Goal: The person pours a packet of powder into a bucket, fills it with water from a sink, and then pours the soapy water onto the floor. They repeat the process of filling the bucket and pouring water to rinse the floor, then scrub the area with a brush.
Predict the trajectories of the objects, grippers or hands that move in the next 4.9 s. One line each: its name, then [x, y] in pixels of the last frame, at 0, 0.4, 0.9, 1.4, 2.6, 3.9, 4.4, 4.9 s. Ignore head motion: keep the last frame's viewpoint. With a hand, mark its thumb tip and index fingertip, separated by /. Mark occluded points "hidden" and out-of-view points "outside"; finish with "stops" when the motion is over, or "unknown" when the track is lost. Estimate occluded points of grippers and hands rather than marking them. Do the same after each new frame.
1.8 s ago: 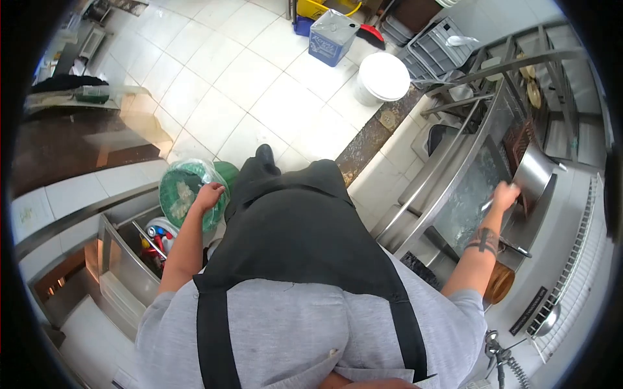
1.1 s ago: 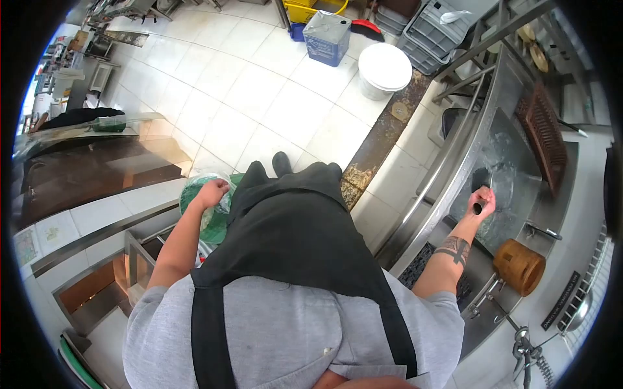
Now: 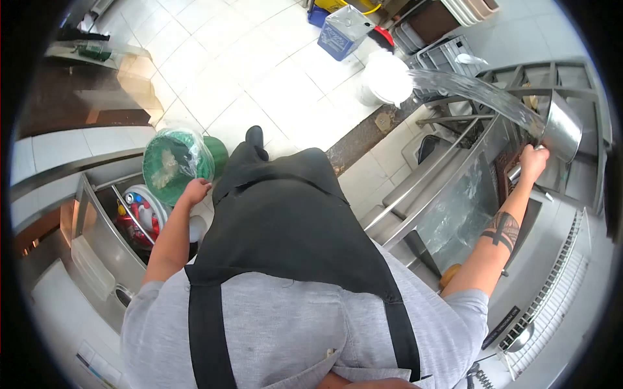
steel saucepan: [561, 126] [477, 236] [456, 209] [527, 190] [446, 229] [541, 143] [543, 135] [439, 217]
left hand: [211, 186]/[209, 186] [211, 175]/[209, 176] [209, 155]/[206, 156] [215, 167]/[214, 166] [203, 183]/[200, 182] [211, 191]/[210, 193] [228, 147]/[227, 148] [233, 58]/[230, 62]
right hand: [532, 147]/[538, 152] [460, 227]/[455, 229] [453, 212]/[452, 218] [515, 193]/[515, 199] [432, 225]/[428, 227] [522, 143]/[521, 145] [512, 136]/[515, 141] [469, 215]/[461, 210]

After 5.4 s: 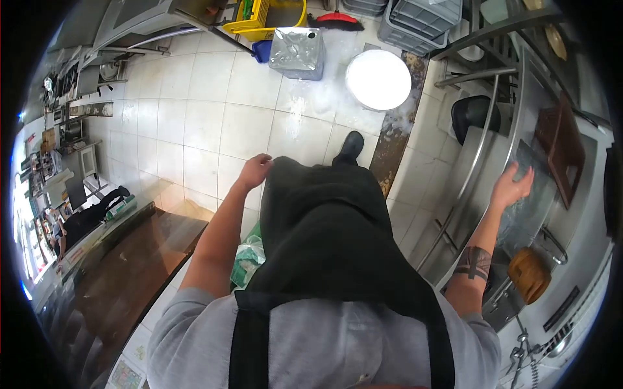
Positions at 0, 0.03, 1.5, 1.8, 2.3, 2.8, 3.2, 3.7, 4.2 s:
white plastic bucket: [378, 81] [378, 81] [367, 73] [357, 79] [328, 116] [346, 111] [391, 89] [386, 86] [351, 103]
left hand: [272, 162]/[270, 158] [276, 161]/[274, 157] [274, 180]/[276, 180] [270, 210]/[273, 211] [294, 147]/[300, 147] [300, 130]/[301, 130] [354, 102]/[354, 106] [344, 85]/[346, 92] [318, 90]/[315, 94]
right hand: [517, 164]/[532, 167] [510, 153]/[524, 154] [365, 81]/[375, 84] [368, 81]/[376, 79] [326, 101]/[329, 100] [364, 95]/[370, 103] [412, 78]/[418, 82] [405, 76]/[409, 78] [384, 104]/[384, 104]

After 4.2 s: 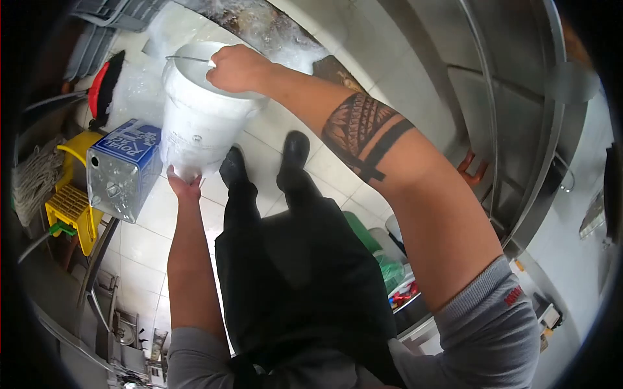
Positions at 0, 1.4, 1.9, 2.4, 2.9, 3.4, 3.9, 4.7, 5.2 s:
white plastic bucket: [207, 109] [336, 83] [395, 141] [425, 177] [348, 147] [212, 135] [186, 146] [225, 119] [138, 77]
left hand: [171, 166]/[179, 164] [355, 95]/[339, 90] [433, 146]/[422, 139] [467, 212]/[460, 205] [340, 197]/[332, 189] [152, 221]/[158, 216] outside [256, 98]/[257, 104] unknown
right hand: [214, 74]/[218, 66] [434, 128]/[428, 122] [442, 173]/[438, 172] [454, 201]/[451, 200] [417, 222]/[416, 218] [311, 267]/[309, 255] [201, 372]/[193, 335] unknown

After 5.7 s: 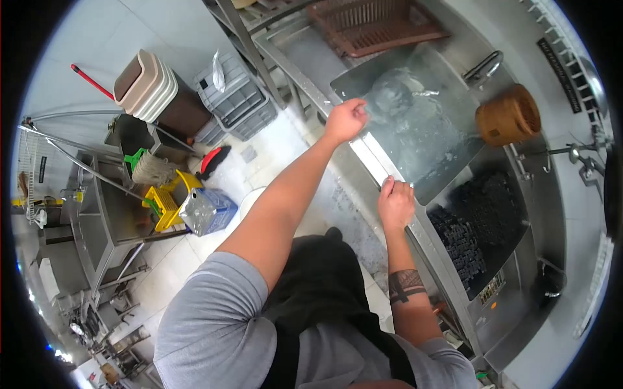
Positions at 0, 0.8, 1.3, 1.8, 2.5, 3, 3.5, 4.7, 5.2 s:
clear plastic powder packet: [218, 74] [218, 74] [218, 74] [220, 73] [224, 152] [235, 193] [247, 180] [243, 189] [245, 193]
left hand: [366, 111]/[365, 105] [195, 331]/[199, 334] [214, 267]/[217, 266] [200, 253]/[200, 254] [202, 147]/[200, 143] [194, 171]/[196, 172] [205, 181]/[208, 179] [212, 180]/[215, 179] [211, 181]/[215, 180]
right hand: [393, 181]/[395, 190] [378, 184]/[390, 180] [306, 158]/[305, 145] [200, 76]/[203, 72] [201, 141]/[199, 139] [240, 165]/[238, 175] [229, 152]/[231, 149] [225, 162]/[222, 161] [229, 161]/[227, 159]

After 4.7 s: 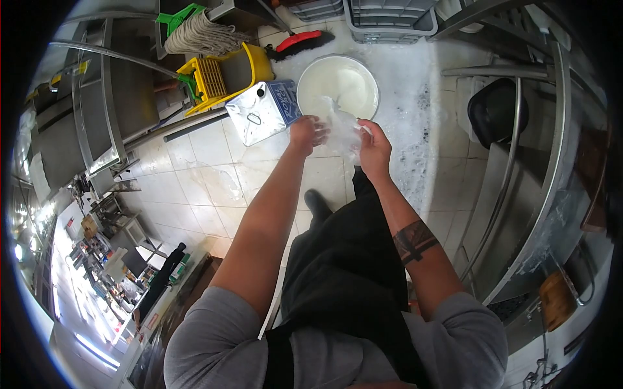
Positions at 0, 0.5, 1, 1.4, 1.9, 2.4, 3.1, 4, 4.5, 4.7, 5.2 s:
steel saucepan: [551, 198] [551, 198] [551, 198] [551, 198] [551, 198] [551, 198] [551, 210] [545, 239] [565, 300] [570, 313] [545, 256]
clear plastic powder packet: [341, 128] [340, 132] [341, 131] [322, 100] outside outside stops
left hand: [315, 120]/[319, 118] [314, 121]/[318, 119] [318, 120]/[322, 119] [325, 98]/[330, 102] unknown
right hand: [365, 130]/[360, 122] [371, 129]/[367, 121] [379, 133]/[377, 126] [396, 169]/[396, 164] [415, 230]/[414, 229] [449, 329]/[452, 323] [554, 217]/[554, 213] [529, 245]/[525, 248] [553, 280]/[555, 278] [559, 292]/[563, 293] [533, 260]/[532, 261]

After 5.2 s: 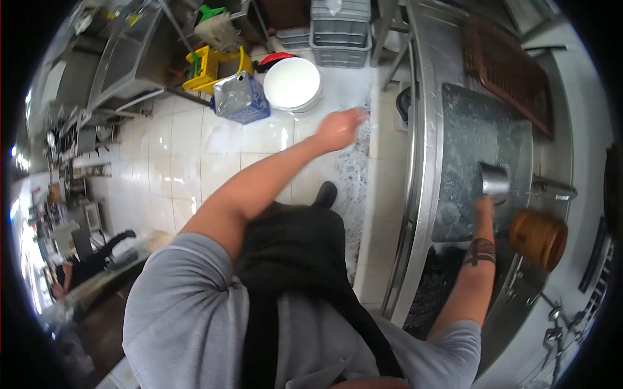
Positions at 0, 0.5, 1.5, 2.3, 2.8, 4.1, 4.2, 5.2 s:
steel saucepan: [494, 183] [488, 159] outside [481, 199] [482, 178] [499, 205] [488, 208] [482, 51]
left hand: [363, 122]/[359, 119] [192, 251]/[193, 256] [236, 314]/[239, 317] [226, 309]/[228, 313] [222, 286]/[224, 288] [225, 299]/[226, 300] [224, 302]/[225, 303] [224, 292]/[226, 292]
right hand: [485, 198]/[483, 200] [494, 173]/[491, 180] outside [467, 208]/[463, 211] [483, 194]/[487, 203] [481, 215]/[481, 216] [471, 220]/[469, 221] [483, 88]/[494, 103]

